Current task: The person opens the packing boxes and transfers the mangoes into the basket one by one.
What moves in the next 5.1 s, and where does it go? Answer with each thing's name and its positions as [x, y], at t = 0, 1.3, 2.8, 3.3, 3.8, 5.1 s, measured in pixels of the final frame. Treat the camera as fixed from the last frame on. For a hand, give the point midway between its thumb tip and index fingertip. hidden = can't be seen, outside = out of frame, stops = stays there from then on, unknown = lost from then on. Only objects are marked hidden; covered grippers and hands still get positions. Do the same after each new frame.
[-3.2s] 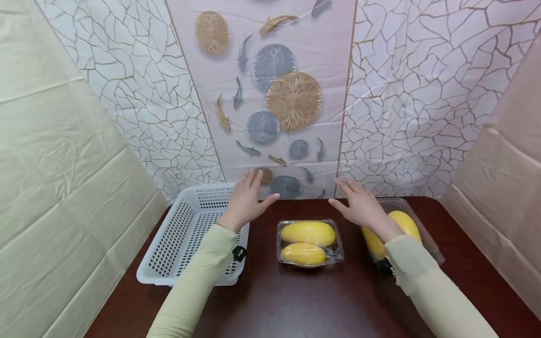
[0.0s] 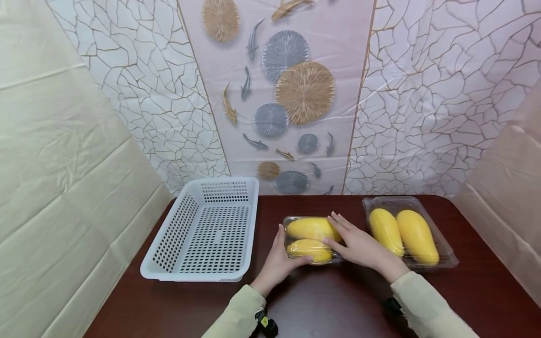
right hand: [331, 228] [324, 235] [323, 238] [323, 238] [311, 239] [309, 238]

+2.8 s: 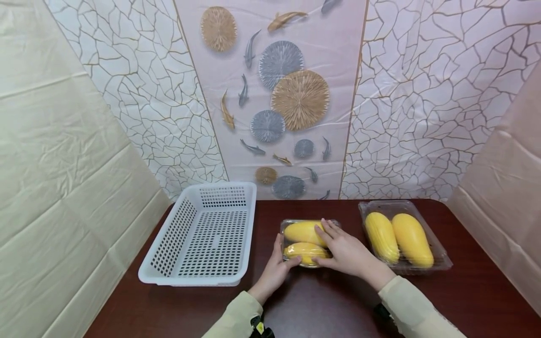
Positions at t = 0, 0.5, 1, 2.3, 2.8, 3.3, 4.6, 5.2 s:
right hand: [319, 241] [319, 242] [307, 242] [306, 241] [305, 231] [307, 232] [334, 227] [336, 211]

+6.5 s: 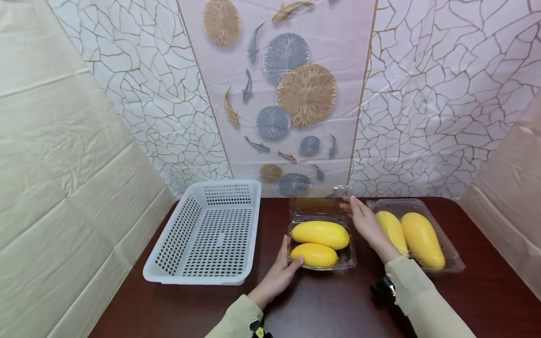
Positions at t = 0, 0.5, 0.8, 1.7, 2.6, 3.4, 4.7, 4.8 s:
right hand: [351, 196] [350, 203] [350, 208] [352, 211] [352, 209] [352, 215] [350, 220] unknown

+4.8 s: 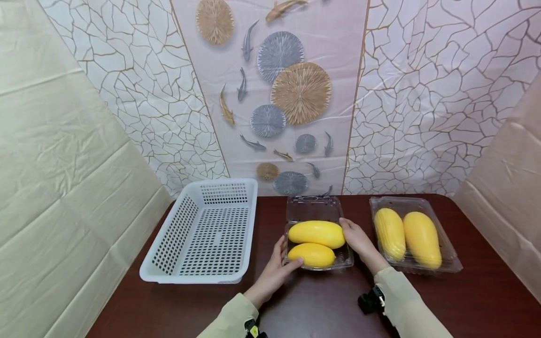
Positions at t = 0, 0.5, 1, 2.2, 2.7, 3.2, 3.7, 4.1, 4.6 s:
left hand: [297, 244] [297, 241] [302, 241] [315, 253] [318, 255] stops

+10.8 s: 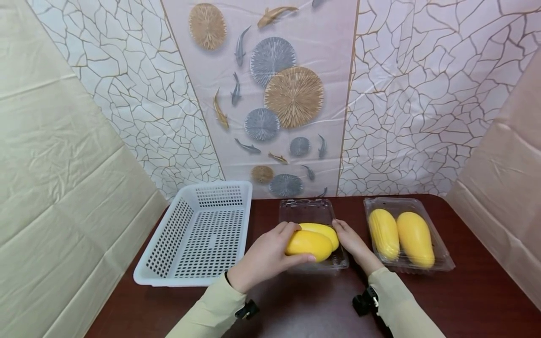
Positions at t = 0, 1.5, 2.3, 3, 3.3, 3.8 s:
small yellow mango: [308, 245] [245, 207] [219, 201] [220, 195] [222, 198] [223, 202]
left hand: [313, 243] [251, 206] [225, 200] [226, 193] [229, 195] [228, 197]

